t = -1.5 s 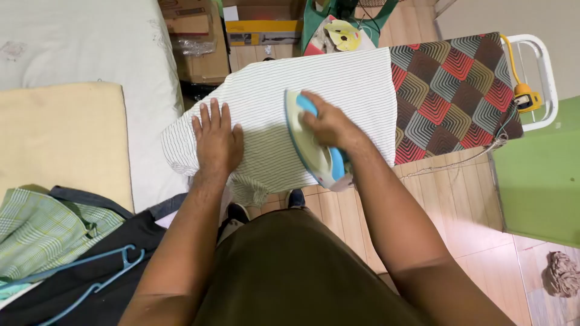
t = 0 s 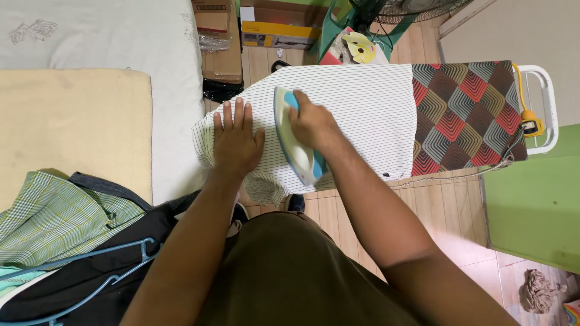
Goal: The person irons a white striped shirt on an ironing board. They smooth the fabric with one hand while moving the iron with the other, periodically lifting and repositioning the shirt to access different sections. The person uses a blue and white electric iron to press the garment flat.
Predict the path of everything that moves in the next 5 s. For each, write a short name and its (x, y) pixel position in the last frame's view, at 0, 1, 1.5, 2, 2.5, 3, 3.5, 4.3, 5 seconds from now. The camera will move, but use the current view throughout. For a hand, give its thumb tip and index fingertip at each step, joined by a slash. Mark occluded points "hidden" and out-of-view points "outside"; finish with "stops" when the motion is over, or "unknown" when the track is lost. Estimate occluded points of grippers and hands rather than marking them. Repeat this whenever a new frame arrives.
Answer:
blue and white electric iron: (297, 138) (298, 140) (309, 119) (315, 131) (333, 132) (347, 111) (328, 152) (320, 163) (296, 168)
left hand: (261, 130)/(246, 105) (258, 132)/(243, 107) (260, 132)/(245, 106) (260, 131)/(244, 105) (267, 127)/(259, 100) (288, 137)/(283, 112) (287, 135)/(282, 109) (282, 128)/(271, 102) (225, 148)/(216, 127)
right hand: (291, 109)/(299, 91) (290, 114)/(288, 97) (301, 86)/(306, 68) (309, 104)/(311, 84) (335, 106)/(337, 86) (352, 80)/(357, 63) (323, 128)/(324, 107) (315, 139)/(325, 125) (270, 165)/(271, 148)

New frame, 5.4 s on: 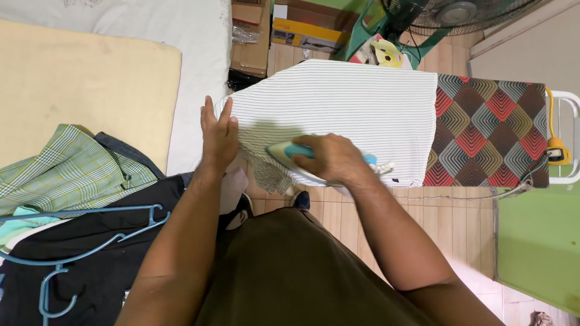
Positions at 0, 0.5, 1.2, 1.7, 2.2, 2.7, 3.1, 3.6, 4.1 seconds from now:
blue and white electric iron: (319, 163) (323, 173) (319, 157) (308, 157) (320, 163) (333, 160) (299, 146) (305, 130) (313, 118)
left hand: (233, 118)/(229, 99) (232, 118)/(230, 100) (235, 118)/(233, 99) (230, 117)/(229, 97) (229, 117)/(227, 96) (226, 116)/(215, 98) (231, 120)/(231, 132) (225, 133)/(229, 146) (232, 130)/(232, 136)
right hand: (295, 161)/(297, 142) (297, 174)/(299, 151) (305, 143)/(311, 126) (289, 148)/(292, 130) (297, 166)/(295, 144) (310, 160)/(308, 139) (265, 135)/(273, 124) (270, 140)/(271, 120) (280, 128)/(279, 110)

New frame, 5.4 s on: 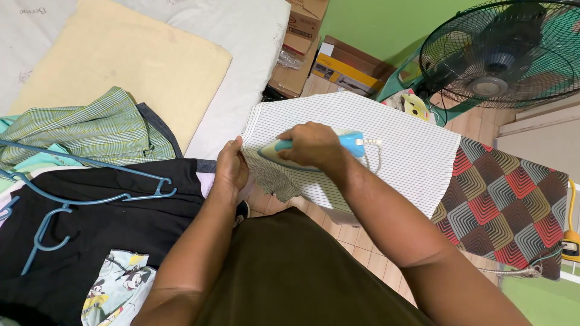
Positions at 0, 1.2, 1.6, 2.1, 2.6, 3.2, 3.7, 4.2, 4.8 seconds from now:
blue and white electric iron: (312, 151) (310, 140) (322, 142) (314, 135) (303, 114) (305, 106) (305, 107) (302, 138) (330, 128)
left hand: (237, 137)/(246, 139) (237, 136)/(245, 138) (237, 136)/(246, 137) (237, 137)/(243, 139) (237, 137)/(241, 138) (237, 137)/(245, 135) (236, 137)/(243, 135) (244, 121)/(244, 123) (262, 112)/(257, 110)
right hand: (279, 157)/(280, 140) (276, 132)/(282, 123) (289, 137)/(292, 128) (285, 135)/(287, 125) (275, 132)/(269, 120) (276, 123)/(270, 109) (279, 119)/(274, 108) (273, 133)/(279, 122) (299, 112)/(309, 106)

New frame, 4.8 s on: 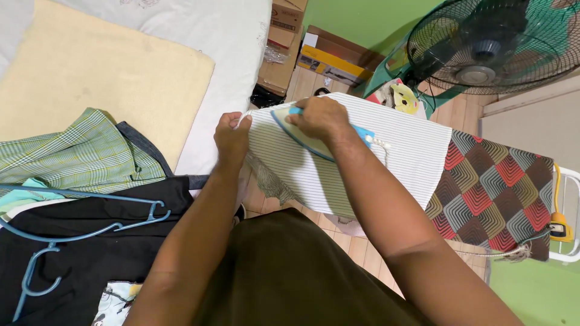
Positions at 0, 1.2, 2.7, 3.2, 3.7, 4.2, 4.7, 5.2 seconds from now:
blue and white electric iron: (319, 133) (326, 127) (289, 151) (292, 162) (334, 147) (290, 161) (296, 156) (354, 172)
white striped shirt: (344, 154) (342, 167) (338, 163) (338, 159) (334, 160) (335, 155) (332, 149) (319, 150)
left hand: (248, 119)/(242, 116) (245, 122)/(243, 125) (242, 117)/(244, 121) (240, 115)/(242, 119) (238, 114)/(241, 118) (236, 112)/(239, 116) (218, 114)/(219, 111) (288, 140)/(293, 134)
right hand: (286, 119)/(297, 111) (292, 117)/(300, 104) (262, 125)/(276, 124) (264, 153)/(271, 137) (323, 117)/(337, 115) (264, 150)/(272, 138) (275, 138)/(287, 132) (364, 155)/(370, 146)

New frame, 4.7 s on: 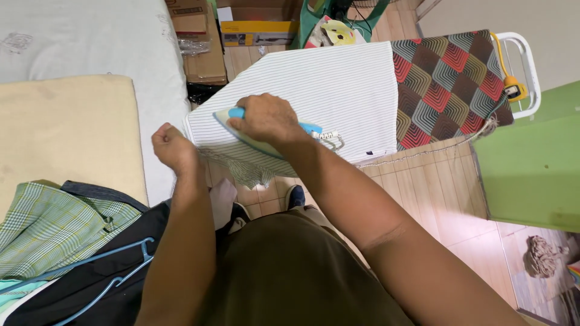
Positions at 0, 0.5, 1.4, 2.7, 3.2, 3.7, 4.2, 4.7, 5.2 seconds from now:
blue and white electric iron: (265, 132) (336, 126) (549, 78) (535, 88) stops
white striped shirt: (297, 110) (283, 116) (283, 116) (300, 114) (290, 126) (294, 122) (319, 116) (317, 119) (294, 115)
left hand: (169, 127)/(169, 124) (245, 119)/(247, 112) (366, 120)/(368, 116) (308, 144)/(310, 135) (236, 158)/(225, 163) (187, 100)/(199, 92) (385, 88)/(380, 100) (273, 103)/(283, 115) (215, 105)/(227, 92)
right hand: (229, 124)/(240, 112) (319, 99)/(323, 89) (528, 84)/outside (395, 148)/(396, 148) (397, 96)/(398, 100) (407, 89)/(408, 91) (367, 130)/(377, 97) (406, 96)/(395, 86) (353, 149)/(346, 132)

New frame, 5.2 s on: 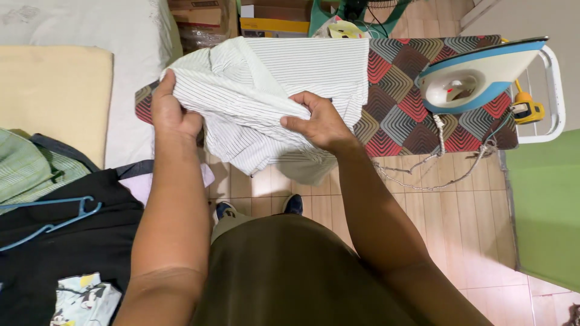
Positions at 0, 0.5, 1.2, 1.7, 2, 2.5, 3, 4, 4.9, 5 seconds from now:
white striped shirt: (270, 104) (215, 107) (59, 141) (176, 98) (173, 106) (203, 153) (296, 199) (311, 188) (274, 170) (271, 167)
left hand: (170, 70)/(187, 63) (27, 99)/(44, 79) outside (90, 87)/(55, 55) (54, 101)/outside (70, 309)/outside (217, 160)/(199, 160) (285, 125)/(279, 130) (225, 81)/(222, 73) (235, 89)/(223, 67)
right hand: (285, 121)/(286, 108) (212, 110)/(212, 107) (128, 141)/(132, 139) (270, 59)/(268, 51) (293, 61)/(296, 52) (401, 38)/(391, 18) (351, 111)/(334, 102) (346, 158)/(343, 136) (309, 157)/(298, 143) (305, 162)/(295, 146)

